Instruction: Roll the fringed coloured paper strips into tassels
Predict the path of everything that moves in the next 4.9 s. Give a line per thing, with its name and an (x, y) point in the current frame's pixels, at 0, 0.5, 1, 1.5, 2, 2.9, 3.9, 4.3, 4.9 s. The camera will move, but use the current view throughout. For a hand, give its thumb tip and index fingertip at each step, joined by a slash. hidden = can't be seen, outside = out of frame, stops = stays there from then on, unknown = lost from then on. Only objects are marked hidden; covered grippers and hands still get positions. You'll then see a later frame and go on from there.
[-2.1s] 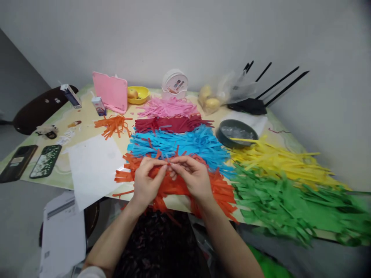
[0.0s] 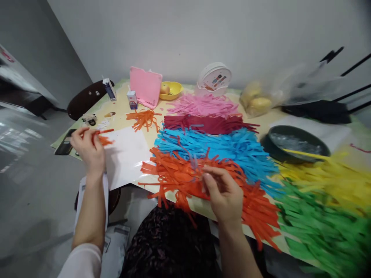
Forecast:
orange fringed paper tassel: (101, 139) (123, 143) stops
blue fringed paper strip: hidden hidden hidden hidden hidden (222, 134) (147, 79) (182, 118) (210, 154)
left hand: (104, 136)/(108, 133) (156, 146)/(160, 141) (198, 163)/(201, 158) (197, 162)/(198, 158) (198, 160)/(198, 158) (208, 129)/(210, 127) (127, 51)/(124, 57) (182, 127)/(187, 126) (198, 148)/(191, 153)
right hand: (201, 175)/(198, 171) (224, 159)/(221, 155) (240, 164)/(248, 173) (223, 157)/(222, 159) (225, 153)/(223, 156) (209, 155)/(205, 150) (208, 158)/(206, 150) (211, 150)/(223, 123) (226, 154)/(221, 153)

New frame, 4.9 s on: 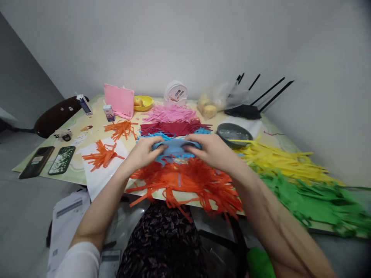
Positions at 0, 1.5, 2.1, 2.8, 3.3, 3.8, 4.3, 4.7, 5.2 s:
blue fringed paper strip: (175, 148) (181, 162) (179, 162) (180, 161) (178, 160) (178, 162) (177, 158) (178, 160) (178, 163)
left hand: (166, 145)/(162, 151) (173, 161)/(166, 163) (172, 159)/(163, 160) (165, 159)/(170, 161) (166, 160)/(163, 167) (169, 162)/(164, 162) (166, 159)/(167, 162) (169, 161)/(169, 157) (170, 161)/(166, 164)
right hand: (185, 147)/(182, 147) (206, 161)/(194, 164) (187, 159)/(190, 161) (196, 163)/(192, 163) (196, 161)/(194, 167) (188, 160)/(190, 161) (192, 160)/(188, 164) (188, 161)/(184, 155) (188, 164)/(189, 165)

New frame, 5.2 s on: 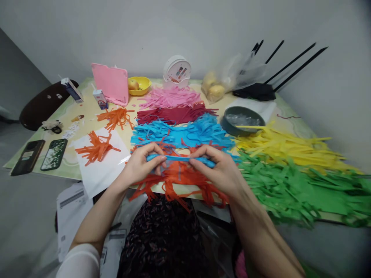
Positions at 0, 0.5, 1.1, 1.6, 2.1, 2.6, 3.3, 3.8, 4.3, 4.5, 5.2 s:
blue fringed paper strip: (177, 159) (178, 160) (180, 165) (170, 167) (178, 144) (169, 152) (171, 159) (164, 164) (163, 168) stops
left hand: (169, 157)/(163, 160) (164, 163)/(168, 167) (167, 164)/(171, 166) (164, 160)/(170, 159) (159, 138)/(162, 138) (161, 140)/(161, 142) (170, 145)/(170, 148) (167, 157)/(168, 159) (167, 160)/(166, 161) (169, 161)/(168, 163) (169, 162)/(166, 159)
right hand: (189, 160)/(191, 161) (194, 162)/(191, 162) (193, 165)/(181, 161) (170, 169)/(166, 167) (192, 129)/(188, 128) (227, 118)/(231, 115) (208, 123)/(206, 122) (172, 156)/(172, 159) (170, 159)/(170, 158) stops

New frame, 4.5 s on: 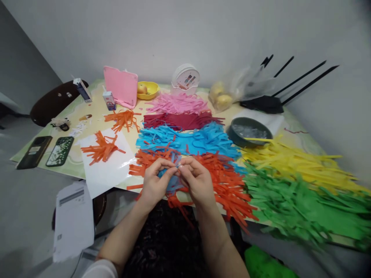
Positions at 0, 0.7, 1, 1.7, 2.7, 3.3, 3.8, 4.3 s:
blue fringed paper strip: (172, 175) (172, 175) (170, 176) (167, 174) (117, 118) (122, 122) stops
blue fringed paper strip: hidden hidden hidden hidden hidden (191, 139) (192, 140) (186, 120)
left hand: (176, 167)/(175, 169) (176, 168)/(173, 165) (173, 167)/(172, 167) (175, 167)/(174, 166) (139, 112)/(140, 111) (184, 151)/(186, 148) (187, 139)/(186, 137) (169, 112)/(169, 111)
right hand: (178, 165)/(178, 166) (177, 165)/(176, 165) (178, 164)/(178, 164) (183, 160)/(184, 165) (198, 149)/(196, 150) (199, 148)/(199, 150) (194, 141)/(195, 141) (189, 145)/(186, 137)

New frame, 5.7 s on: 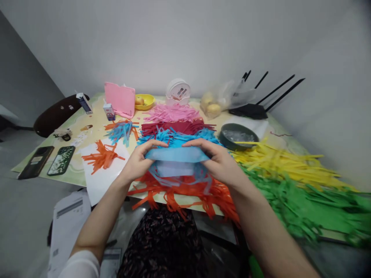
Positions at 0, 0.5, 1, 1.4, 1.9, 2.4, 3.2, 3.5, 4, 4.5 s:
blue fringed paper strip: (177, 158) (180, 157) (180, 159) (186, 164) (180, 162) (181, 163) (182, 166) (180, 165) (180, 163) (176, 169)
left hand: (154, 160)/(166, 151) (161, 158)/(169, 158) (168, 168)/(173, 153) (176, 168)/(165, 172) (168, 162)/(174, 160) (171, 164)/(165, 166) (168, 163)/(174, 165) (172, 164)/(175, 160) (173, 164)/(177, 162) (172, 171)/(178, 169)
right hand: (197, 159)/(183, 152) (199, 159)/(192, 160) (203, 161)/(193, 170) (196, 173)/(184, 152) (191, 164)/(185, 162) (192, 164)/(192, 168) (194, 165)/(189, 166) (190, 165)/(186, 161) (189, 164)/(185, 162) (193, 174)/(182, 178)

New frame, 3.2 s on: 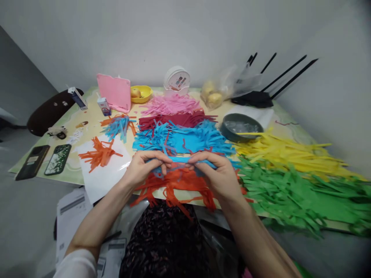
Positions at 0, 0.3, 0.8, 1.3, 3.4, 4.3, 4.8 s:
blue fringed paper strip: (180, 163) (178, 162) (178, 160) (173, 167) (166, 161) (163, 172) (165, 176)
left hand: (165, 160)/(171, 162) (169, 162)/(172, 157) (170, 161)/(174, 158) (169, 169)/(175, 166) (164, 143)/(164, 140) (166, 164)/(167, 165) (167, 168)/(170, 170)
right hand: (192, 162)/(188, 163) (188, 162)/(184, 157) (187, 161)/(183, 159) (191, 172)/(180, 176) (234, 108)/(231, 112) (171, 165)/(171, 162) (171, 167)/(170, 171)

